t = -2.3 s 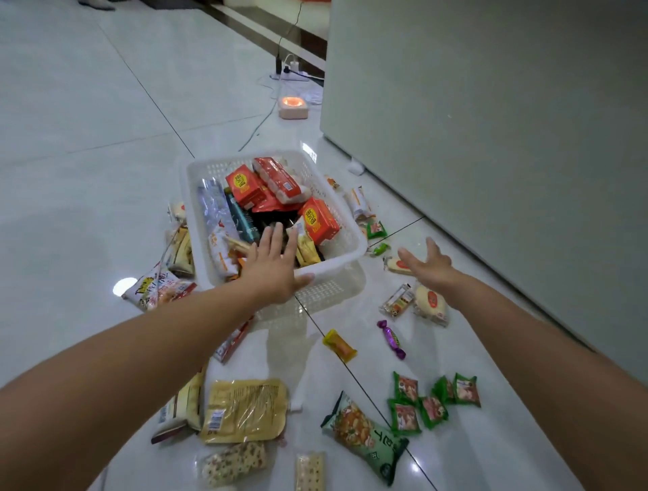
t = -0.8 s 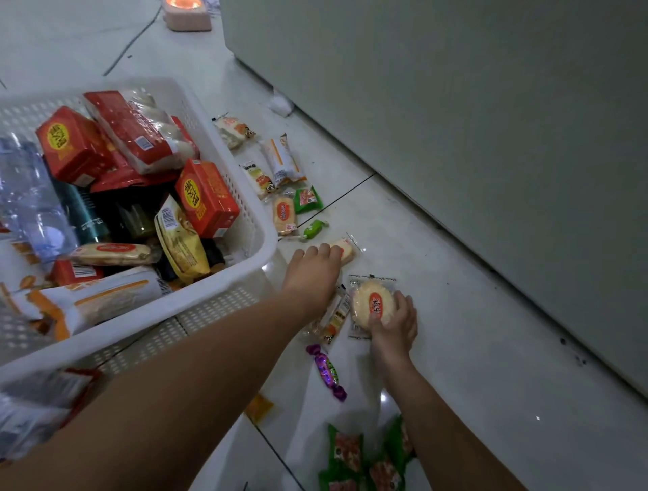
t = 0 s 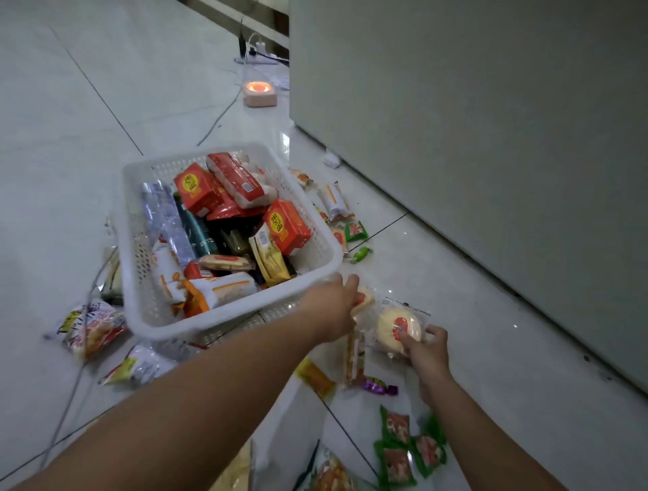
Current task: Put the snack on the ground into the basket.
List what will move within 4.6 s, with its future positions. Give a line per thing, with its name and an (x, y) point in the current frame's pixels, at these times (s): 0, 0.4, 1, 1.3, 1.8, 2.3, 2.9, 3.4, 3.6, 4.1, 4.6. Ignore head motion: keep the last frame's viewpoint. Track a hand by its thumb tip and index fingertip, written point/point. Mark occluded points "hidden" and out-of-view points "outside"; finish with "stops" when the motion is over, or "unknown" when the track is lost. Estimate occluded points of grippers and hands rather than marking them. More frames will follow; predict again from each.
round rice cracker pack: (398, 328) (324, 248) (260, 267) stops
oblong rice cracker pack: (360, 299) (236, 211) (222, 228) (216, 236) stops
small clear-wrapped snack bar: (354, 356) (354, 356) (354, 356) (354, 356) (354, 356) (354, 356) (323, 354) (311, 341) (310, 337) (308, 340) (307, 320)
purple wrapped candy: (377, 386) (377, 386) (377, 386) (377, 386) (377, 386) (377, 386) (377, 386) (354, 353) (352, 356) (363, 353) (411, 311)
bunch of small green snack packets: (409, 445) (409, 445) (409, 445) (409, 445) (409, 445) (393, 434) (379, 423) (359, 395) (357, 391) (351, 385) (393, 334)
left hand: (351, 314)/(353, 279) (236, 241)/(234, 196) (231, 296)/(220, 238) (314, 346)/(321, 282) (352, 418)/(378, 355) (308, 411)/(329, 348) (308, 393)/(321, 335) (300, 375)/(307, 323) (302, 365)/(302, 320) (284, 345)/(299, 322) (295, 336)/(295, 310)
right hand: (399, 332)/(421, 327) (333, 246)/(345, 236) (299, 255)/(332, 237) (405, 316)/(429, 293) (418, 446)/(452, 396) (363, 476)/(399, 383) (361, 476)/(385, 376) (342, 428)/(350, 361) (343, 418)/(353, 366) (369, 411)/(364, 378) (400, 358)/(408, 329)

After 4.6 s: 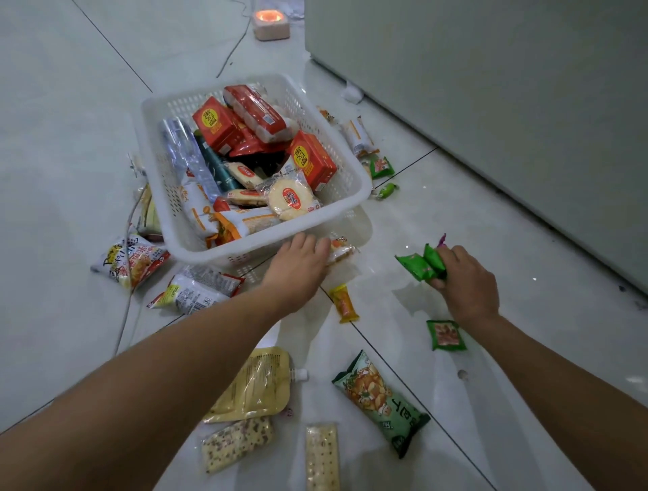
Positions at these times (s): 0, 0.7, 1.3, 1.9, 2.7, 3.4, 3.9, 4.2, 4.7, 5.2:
purple wrapped candy: (441, 243) (346, 200) (265, 164) (265, 164) (265, 164) (265, 164) (265, 164) hidden hidden hidden
bunch of small green snack packets: (423, 264) (250, 116) (238, 217) stops
small green snack packet: (446, 335) (446, 335) (446, 335) (400, 315) (349, 292) hidden hidden hidden (273, 178) (273, 178)
small yellow wrapped candy: (343, 304) (343, 304) (343, 304) (343, 304) (338, 299) (323, 212) (309, 128) (258, 201) stops
yellow and brown cake pack: (172, 341) (172, 341) (172, 341) (227, 330) (216, 324) (167, 315) (104, 200) (226, 189) stops
white and red snack bag: (194, 293) (194, 293) (194, 293) (194, 293) (194, 293) (194, 293) (194, 293) (194, 293) (194, 293) (168, 286)
left hand: (328, 263)/(326, 240) (236, 172)/(191, 142) (162, 320)/(115, 288) (243, 325)/(196, 299) (225, 318)/(182, 288) (170, 326)/(130, 304) (99, 216)/(44, 185) (216, 205)/(168, 177) (221, 334)/(195, 300) (218, 310)/(185, 273)
right hand: (431, 284)/(440, 257) (288, 134)/(294, 113) (334, 228)/(342, 171) (394, 351)/(413, 302) (325, 313)/(323, 281) (348, 290)/(342, 280) (303, 135)/(298, 120) (264, 173)/(259, 115) (371, 410)/(340, 361) (357, 406)/(336, 353)

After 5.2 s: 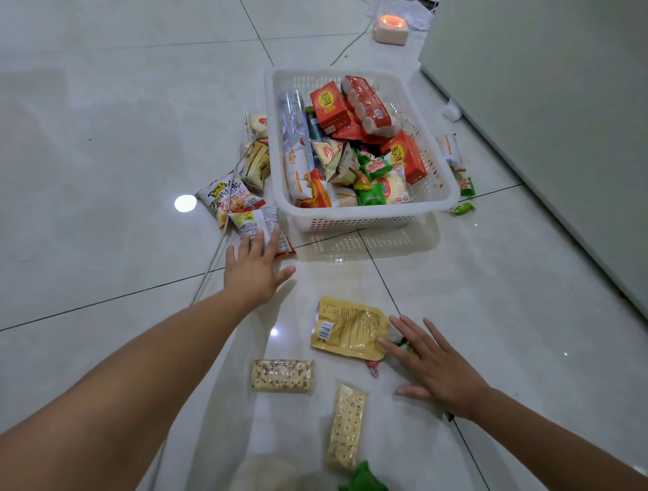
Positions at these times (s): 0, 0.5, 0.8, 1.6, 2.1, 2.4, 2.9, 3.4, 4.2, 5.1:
white and red snack bag: (261, 229) (261, 255) (269, 265) (236, 149) (324, 128) stops
green snack bag: (420, 370) (414, 341) (418, 344) (433, 221) (392, 133) stops
speckled cracker pack: (283, 376) (283, 376) (283, 376) (283, 376) (283, 376) (283, 376) (313, 310) (310, 302) (314, 293) (338, 144)
gold spouted pouch: (350, 328) (350, 328) (350, 328) (350, 328) (350, 328) (350, 328) (369, 293) (362, 292) (357, 293) (380, 165)
left hand: (294, 263)/(275, 223) (293, 281)/(269, 239) (293, 284)/(267, 238) (237, 172)/(216, 118) (326, 241)/(318, 176) (316, 372)/(331, 304) (336, 309)/(320, 256) (322, 305)/(304, 262) (305, 317)/(300, 280) (332, 231)/(326, 181)
right hand: (391, 385)/(382, 334) (398, 347)/(402, 304) (407, 364)/(419, 325) (423, 228)/(431, 195) (389, 230)/(394, 189) (357, 366)/(345, 329) (375, 333)/(369, 302) (354, 325)/(351, 285) (378, 309)/(353, 265) (357, 331)/(356, 278)

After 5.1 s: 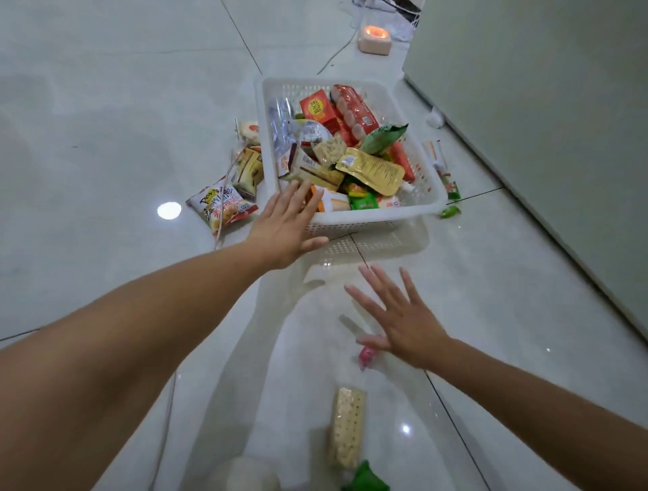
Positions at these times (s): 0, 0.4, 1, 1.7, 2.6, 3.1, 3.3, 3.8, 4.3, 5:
long soda cracker pack: (347, 427) (344, 434) (360, 353) (376, 348) (337, 316) (299, 287) (300, 234) hidden hidden outside
pink wrapped candy: (367, 355) (367, 355) (367, 355) (367, 355) (380, 309) (433, 327) (466, 338) hidden hidden hidden
small bright green packet: (366, 479) (366, 479) (366, 479) (363, 487) (372, 341) hidden hidden hidden hidden hidden
left hand: (327, 236)/(320, 187) (336, 297)/(337, 250) (356, 330)/(364, 279) (386, 367)/(385, 311) (347, 331)/(335, 283) (300, 299)/(291, 279) (292, 235)/(285, 221) unknown
right hand: (354, 333)/(351, 281) (328, 397)/(327, 343) (392, 326)/(392, 292) (342, 446)/(373, 392) (354, 347)/(366, 301) (374, 340)/(382, 338) (456, 308)/(470, 314) unknown

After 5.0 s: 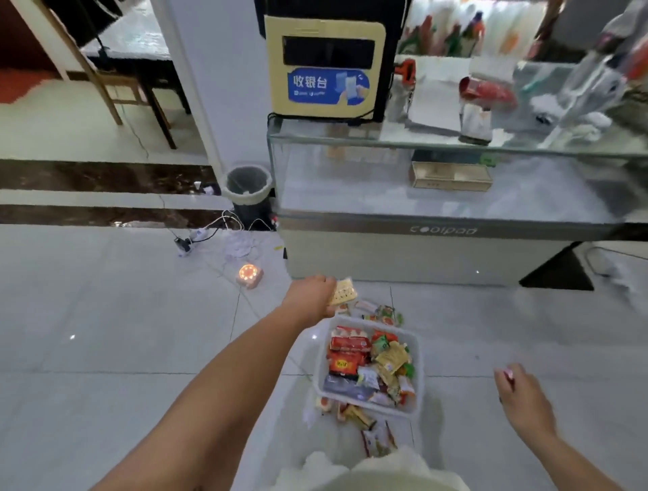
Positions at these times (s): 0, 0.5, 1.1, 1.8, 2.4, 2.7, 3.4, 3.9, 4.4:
long soda cracker pack: (342, 292) (329, 298) (334, 339) (333, 371) stops
pink wrapped candy: (508, 375) (449, 408) (349, 376) (356, 376) (356, 376) (356, 376) (356, 376) (356, 376) hidden
round rice cracker pack: (324, 403) (324, 403) (324, 403) (324, 403) (324, 409) (324, 412) (321, 418) (356, 356) (352, 357)
yellow and brown cake pack: (358, 416) (358, 416) (358, 416) (358, 416) (358, 416) (352, 416) (344, 440) (369, 385) (351, 375)
left hand: (331, 304)/(330, 283) (310, 298)/(322, 279) (318, 336)/(330, 326) (329, 372)/(346, 359) (316, 417)/(334, 409) (316, 412)/(333, 403) (314, 415)/(327, 423) (340, 355)/(353, 361) (342, 382)/(356, 363)
right hand: (498, 374)/(507, 390) (432, 392)/(432, 412) (337, 366)/(344, 374) (347, 401)/(365, 405) (338, 412)/(356, 411) (345, 418)/(357, 408) (335, 438)/(353, 441) (365, 383)/(381, 387) (360, 393)/(378, 400)

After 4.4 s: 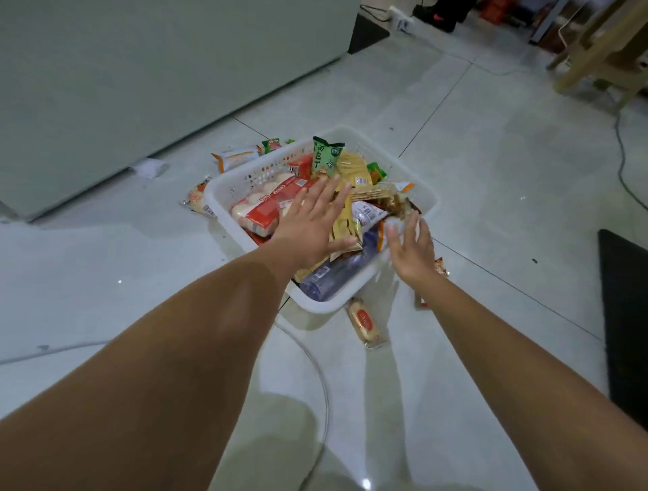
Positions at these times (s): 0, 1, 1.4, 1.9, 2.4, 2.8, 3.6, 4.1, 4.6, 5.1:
round rice cracker pack: (320, 194) (305, 217) stops
oblong rice cracker pack: (363, 321) (375, 336) (369, 313) (355, 286) (337, 251) (319, 216) stops
white and red printed snack bag: (435, 278) (423, 273) (422, 287) (427, 319) (421, 162) (409, 180) (388, 211) (388, 211) hidden hidden
left hand: (357, 235)/(348, 180) (383, 322)/(375, 284) (380, 330)/(378, 288) (388, 312)/(426, 297) (310, 161)/(371, 117) (298, 187)/(309, 129) (54, 131)/(23, 69) (161, 161)/(151, 118) (190, 175)/(179, 134) (216, 188)/(199, 150)
right hand: (388, 226)/(413, 212) (407, 279)/(414, 258) (411, 296)/(419, 272) (415, 324)/(420, 306) (413, 161)/(419, 151) (376, 171)/(389, 151) (277, 84)/(294, 70) (193, 178)/(192, 153) (220, 181)/(208, 155) (247, 172)/(245, 128)

